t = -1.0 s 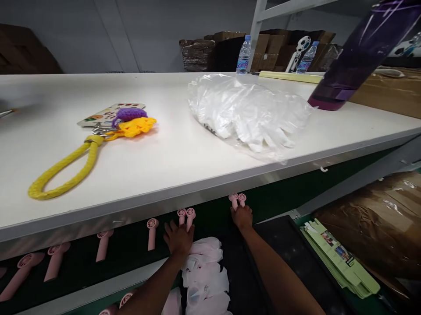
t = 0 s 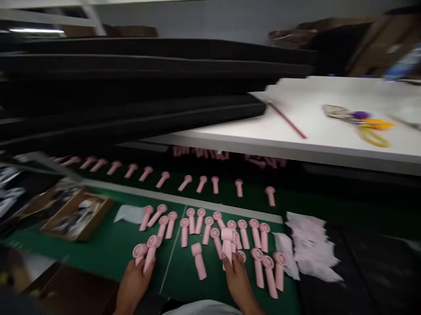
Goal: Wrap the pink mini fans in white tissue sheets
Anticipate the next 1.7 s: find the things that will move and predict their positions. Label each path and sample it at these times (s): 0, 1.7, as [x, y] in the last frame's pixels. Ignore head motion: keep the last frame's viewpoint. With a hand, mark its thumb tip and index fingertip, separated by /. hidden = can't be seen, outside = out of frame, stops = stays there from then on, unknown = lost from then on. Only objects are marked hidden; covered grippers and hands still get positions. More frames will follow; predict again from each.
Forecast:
left hand: [153, 255]/[151, 256] [215, 189]/[206, 187]

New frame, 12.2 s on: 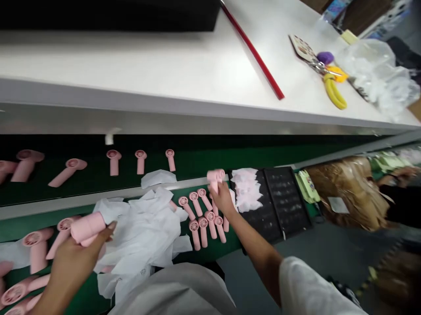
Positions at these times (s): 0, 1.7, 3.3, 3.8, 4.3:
pink mini fan: [215, 180] [227, 223] [258, 213] [208, 169] [209, 204]
pink mini fan: [141, 161] hidden hidden [137, 199] [169, 222]
pink mini fan: hidden hidden hidden [150, 182] [179, 209]
white tissue sheet: [159, 179] [159, 179] [159, 179] [204, 172] [199, 202]
right hand: [211, 188]/[213, 188] [227, 229]/[230, 219] [260, 213]/[260, 217] [210, 174]/[210, 169] [207, 207]/[207, 206]

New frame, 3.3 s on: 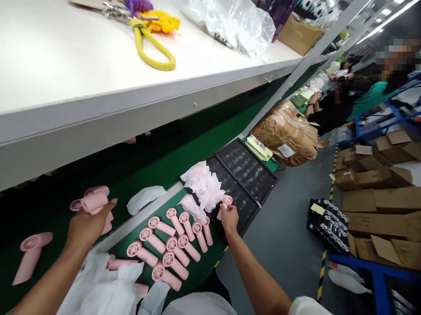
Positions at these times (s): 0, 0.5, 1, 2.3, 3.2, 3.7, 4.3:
pink mini fan: [225, 205] [148, 195] [161, 238] [184, 201] [223, 202] hidden hidden
pink mini fan: hidden outside [109, 306] [114, 294] [101, 232] outside outside
pink mini fan: hidden [46, 278] [122, 272] [136, 267] stops
pink mini fan: hidden [78, 214] [78, 214] [78, 214] [78, 214] [132, 177] [172, 225]
white tissue sheet: [145, 199] [145, 201] [148, 244] stops
right hand: [225, 205]/[229, 208] [152, 200]/[152, 193] [157, 246]/[160, 242] [189, 208]/[188, 205] [216, 200]/[221, 196] [144, 180]/[149, 171] [192, 217]/[191, 214]

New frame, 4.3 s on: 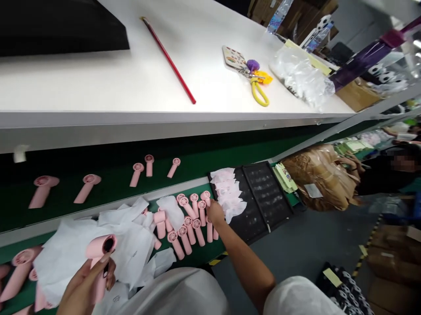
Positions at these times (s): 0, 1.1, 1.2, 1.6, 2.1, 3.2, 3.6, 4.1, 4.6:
pink mini fan: [101, 256] [160, 239] [156, 240] [139, 243] [149, 241] [178, 247] [163, 241] [205, 230] [206, 242]
white tissue sheet: [171, 210] [192, 213] [188, 211] [176, 216] [170, 206] [141, 233] [148, 239] [163, 234] [173, 243]
white tissue sheet: hidden hidden [201, 248] [228, 303] outside stops
left hand: [113, 257]/[106, 272] [166, 234]/[173, 233] unknown
right hand: [213, 206]/[211, 203] [203, 215]/[210, 223] [212, 213]/[212, 221] [214, 230]/[211, 221] [157, 265]/[154, 254] [175, 256]/[169, 244] [161, 252]/[163, 247] [178, 253]/[187, 245] [182, 269]/[188, 264]

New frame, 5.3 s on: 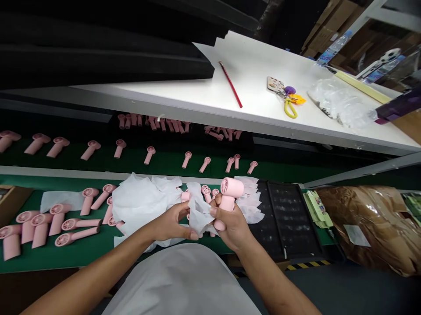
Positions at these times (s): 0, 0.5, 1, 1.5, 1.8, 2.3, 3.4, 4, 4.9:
pink mini fan: [228, 196] [220, 216] [206, 226] [207, 225] [210, 231] [217, 223] [201, 207] [195, 195] [216, 215]
white tissue sheet: [199, 212] [193, 221] [187, 229] [197, 228] [200, 223] [195, 198] [198, 182] [194, 186] [215, 210]
white tissue sheet: [221, 226] [221, 226] [221, 226] [221, 226] [221, 226] [221, 226] [221, 226] [221, 226] [252, 219]
left hand: [200, 239]/[207, 211] [191, 230]/[193, 231] [198, 246]/[201, 230] [213, 243]/[208, 217] [203, 236]/[201, 200] [177, 207]/[164, 189] [196, 196]/[179, 172] [203, 199]/[199, 192] [225, 216]/[221, 218]
right hand: [212, 208]/[217, 204] [225, 220]/[225, 217] [210, 237]/[209, 231] [213, 233]/[208, 220] [213, 241]/[206, 213] [218, 214]/[212, 213] [202, 207]/[203, 202] [198, 214]/[210, 206] [231, 221]/[231, 212]

